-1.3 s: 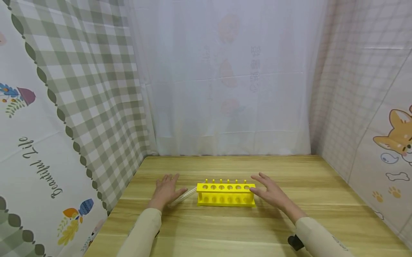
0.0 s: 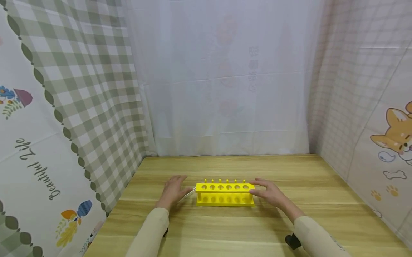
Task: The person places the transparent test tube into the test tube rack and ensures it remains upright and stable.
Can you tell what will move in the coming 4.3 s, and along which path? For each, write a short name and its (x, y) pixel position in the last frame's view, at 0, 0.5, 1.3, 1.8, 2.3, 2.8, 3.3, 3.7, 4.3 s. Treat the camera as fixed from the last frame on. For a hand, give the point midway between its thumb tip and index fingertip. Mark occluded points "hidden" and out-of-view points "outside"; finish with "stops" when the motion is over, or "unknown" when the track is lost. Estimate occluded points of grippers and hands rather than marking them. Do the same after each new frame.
transparent test tube: (183, 197) (183, 197) (183, 196) (183, 196) (183, 196) (187, 185) (185, 171) (189, 165) (198, 163)
left hand: (192, 183) (193, 185) (196, 187) (196, 188) (195, 194) (191, 185) (190, 168) (192, 161) (201, 159)

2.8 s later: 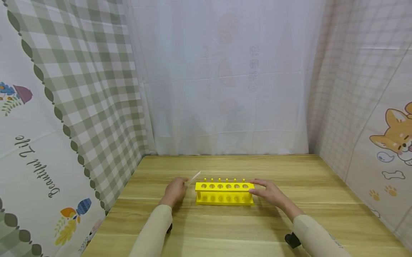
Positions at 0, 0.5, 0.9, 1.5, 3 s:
transparent test tube: (187, 184) (185, 170) (189, 164) (198, 162) hidden
left hand: (191, 184) (190, 167) (192, 160) (201, 158) unknown

